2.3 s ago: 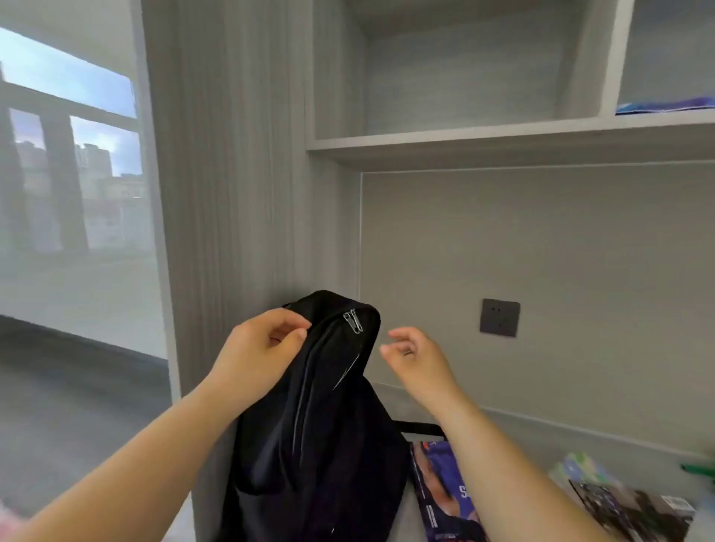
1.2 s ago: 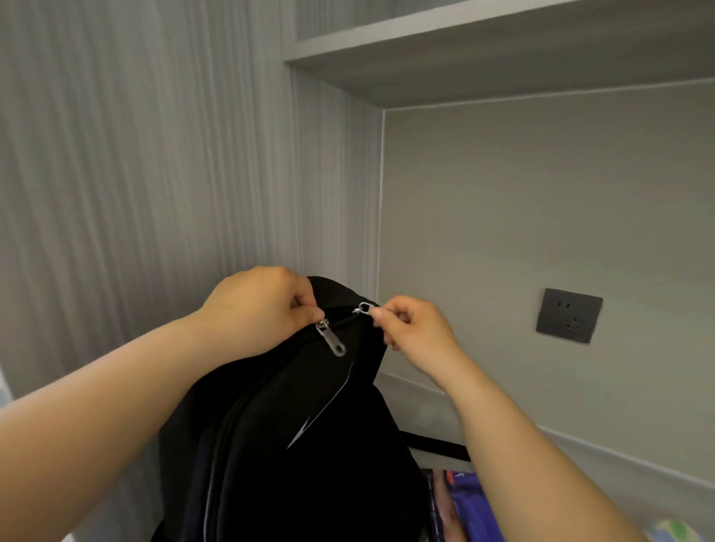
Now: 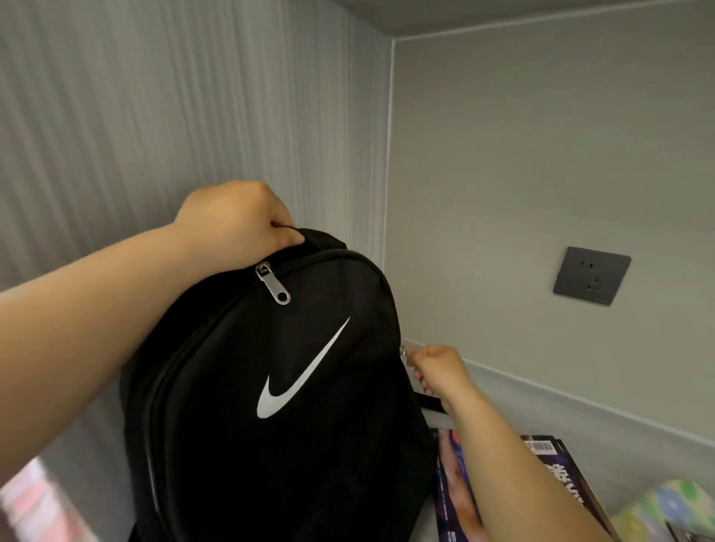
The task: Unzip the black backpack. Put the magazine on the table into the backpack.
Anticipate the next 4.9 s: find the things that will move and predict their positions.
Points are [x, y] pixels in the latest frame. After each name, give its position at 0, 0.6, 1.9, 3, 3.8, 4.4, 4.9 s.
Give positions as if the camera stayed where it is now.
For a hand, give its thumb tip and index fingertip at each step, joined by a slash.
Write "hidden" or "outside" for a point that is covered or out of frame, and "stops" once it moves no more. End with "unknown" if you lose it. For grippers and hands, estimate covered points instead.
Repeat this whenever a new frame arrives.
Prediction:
black backpack: [279, 408] [289, 429] [247, 481] [249, 489] [285, 451] [288, 426] [288, 426]
purple NBA magazine stack: [514, 492] [514, 492] [514, 492] [514, 492] [514, 492] outside outside
left hand: [304, 223]/[295, 231] [302, 258]/[283, 272] [269, 294]/[209, 303] [248, 281]/[237, 313] [212, 259]/[206, 282] [265, 360]/[282, 362] outside
right hand: [406, 353]/[410, 366] [368, 282]/[368, 295] [182, 381]/[210, 386] [212, 312]/[263, 313] outside outside outside

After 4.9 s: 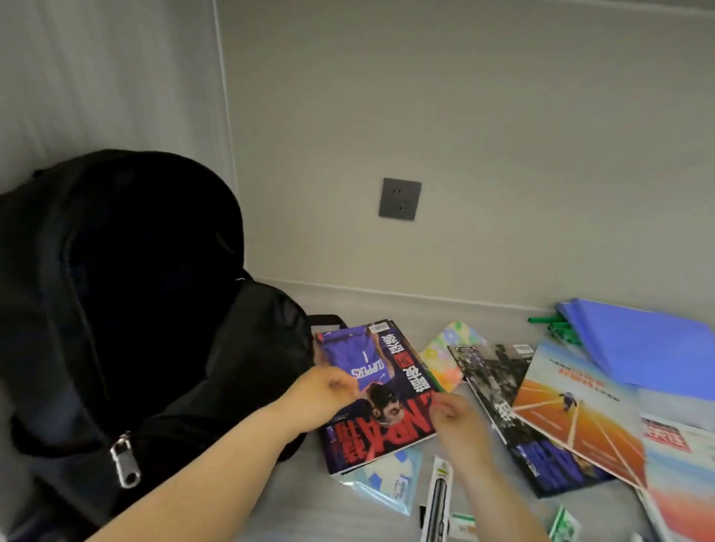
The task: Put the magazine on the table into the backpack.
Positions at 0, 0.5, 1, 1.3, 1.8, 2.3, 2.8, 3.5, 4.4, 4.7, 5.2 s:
black backpack: [140, 335] [140, 335] [140, 335] [140, 335] [140, 335] [140, 335] [140, 335] [140, 335] [221, 347] [217, 355] [193, 359]
purple NBA magazine stack: [378, 393] [420, 369] [412, 362] [412, 345] [410, 289] [409, 273] [243, 126] [210, 248] [195, 321] [197, 314] [163, 331]
left hand: [357, 390]/[359, 391] [339, 416]/[340, 409] [357, 394]/[363, 400] [368, 373]/[363, 368] [355, 303]/[364, 301] [347, 299]/[343, 292] [213, 205]/[188, 189] [194, 294]/[185, 281] [246, 410]/[244, 403] [243, 418]/[245, 398] [232, 376]/[238, 383]
right hand: [441, 413]/[429, 407] [446, 377]/[445, 376] [431, 380]/[426, 380] [437, 379]/[429, 371] [446, 343]/[438, 318] [432, 278]/[430, 261] [291, 155]/[280, 111] [221, 212]/[174, 182] [174, 292]/[155, 283] [177, 289]/[145, 267] [159, 288]/[114, 252]

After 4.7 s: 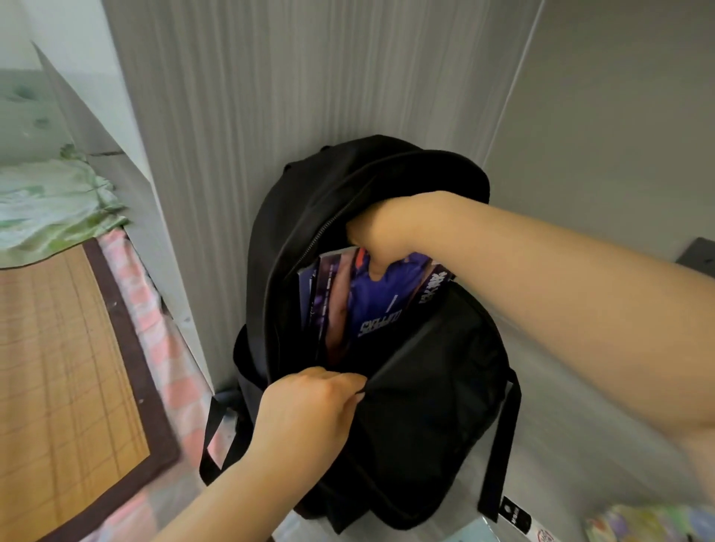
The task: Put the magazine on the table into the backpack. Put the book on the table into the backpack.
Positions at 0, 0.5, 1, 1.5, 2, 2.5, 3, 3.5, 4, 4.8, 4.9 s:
black backpack: [374, 341] [357, 331] [391, 357] [391, 357] [391, 357] [391, 357] [391, 357] [391, 357] [391, 357] [349, 334] [352, 334]
purple NBA magazine stack: [374, 300] [345, 297] [354, 294] stops
orange and blue marathon book: outside outside outside outside outside outside outside outside outside [515, 218] [457, 250]
dark photo-cover magazine: outside outside outside outside outside outside outside outside hidden [512, 161] [429, 224]
left hand: [358, 432]/[368, 418] [367, 391]/[369, 400] [434, 445]/[437, 437] outside outside outside outside outside outside [356, 395]/[355, 385] [345, 427]/[348, 422]
right hand: [365, 276]/[352, 245] [355, 265]/[339, 221] [475, 328]/[461, 317] outside outside outside outside outside outside [615, 190]/[606, 166] [543, 200]/[535, 190]

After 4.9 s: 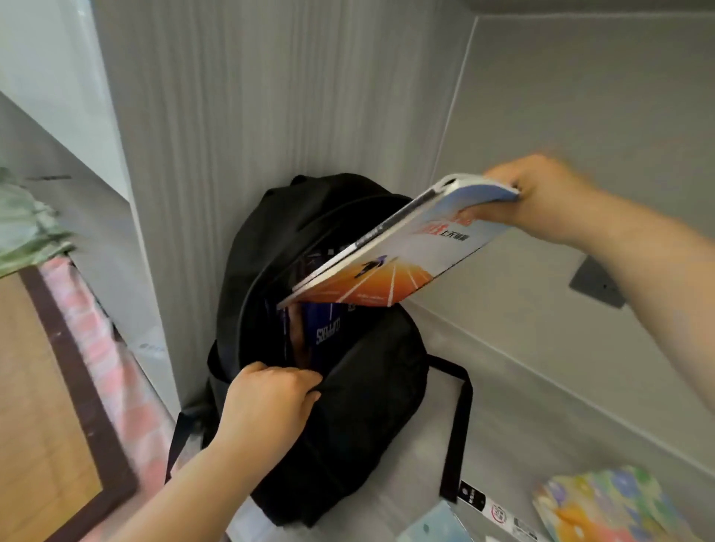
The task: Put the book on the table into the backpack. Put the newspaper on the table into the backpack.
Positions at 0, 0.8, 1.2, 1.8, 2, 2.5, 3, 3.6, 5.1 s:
black backpack: [318, 346] [329, 351] [328, 348] [294, 329] [294, 329] [294, 329] [294, 329] hidden hidden
orange and blue marathon book: [402, 251] [343, 292] [322, 318] [305, 314] stops
dark photo-cover magazine: [380, 232] [318, 295] [282, 326] [328, 264] stops
left hand: [316, 417]/[319, 410] [317, 425]/[327, 403] [312, 390]/[315, 388] [382, 436]/[391, 407] outside/[506, 538] outside outside outside unknown
right hand: [464, 212]/[459, 205] [372, 246]/[371, 247] [328, 282]/[329, 257] [449, 345]/[429, 335] [630, 527]/[600, 503] outside outside unknown

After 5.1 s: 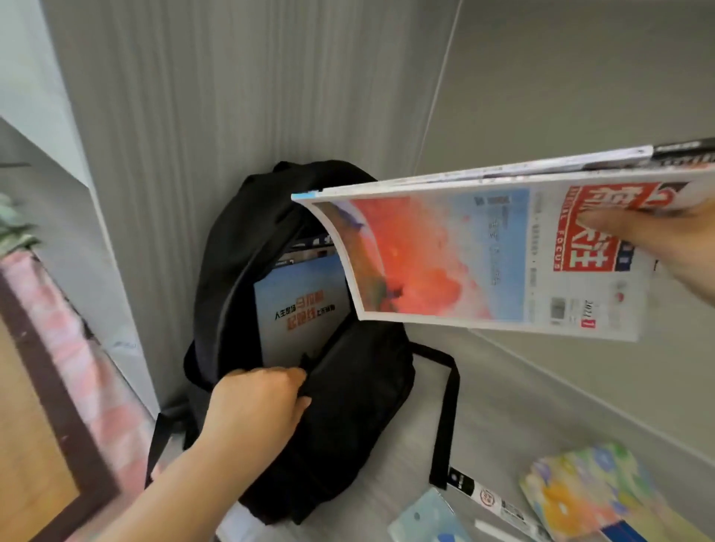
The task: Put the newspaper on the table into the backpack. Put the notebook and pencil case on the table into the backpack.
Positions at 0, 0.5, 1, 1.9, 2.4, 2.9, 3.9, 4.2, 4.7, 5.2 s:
black backpack: hidden hidden hidden [314, 340] [310, 338] [295, 324] stops
white and red news magazine stack: hidden hidden hidden [315, 314] [290, 319] [297, 318] stops
yellow and blue notebook: [648, 527] [648, 527] [648, 527] [648, 527] [648, 527] [648, 527] [648, 527] outside outside outside
floral pencil case: [587, 489] [587, 489] [587, 489] [587, 489] [587, 489] [587, 489] [587, 489] [587, 489] [583, 491] [571, 474]

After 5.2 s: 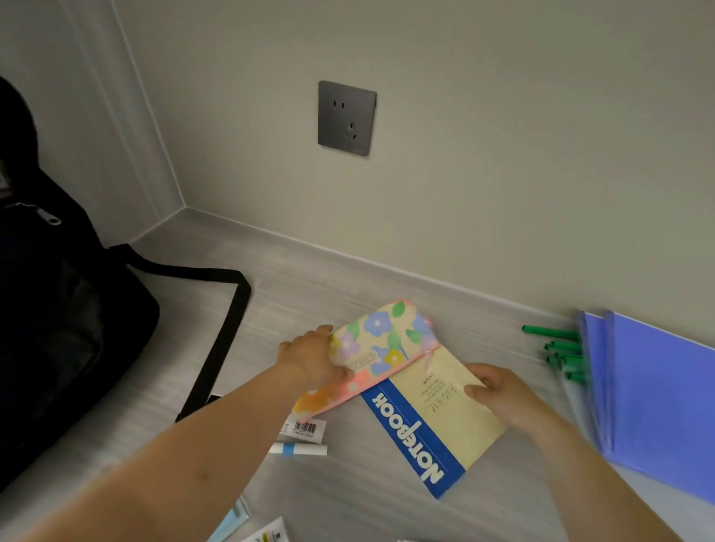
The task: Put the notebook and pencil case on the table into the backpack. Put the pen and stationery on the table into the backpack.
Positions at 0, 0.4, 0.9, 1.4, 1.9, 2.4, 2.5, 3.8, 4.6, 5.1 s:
black backpack: [56, 302] [56, 302] [56, 302] [56, 302] [56, 302] [41, 322] [37, 323] [22, 311] outside outside
yellow and blue notebook: [433, 416] [418, 338] [332, 364] [215, 524] outside outside outside outside outside hidden
floral pencil case: [366, 355] [348, 326] [259, 344] [236, 405] [156, 297] outside outside outside hidden hidden
left hand: [351, 366]/[330, 327] [351, 334]/[359, 333] [246, 359]/[262, 370] [215, 435]/[145, 350] outside outside outside outside outside outside/[140, 525]
right hand: [465, 386]/[448, 373] [449, 362]/[442, 346] [387, 369]/[373, 362] [227, 470]/[225, 452] [105, 352]/[84, 329] outside outside outside outside [321, 499]/[331, 462]

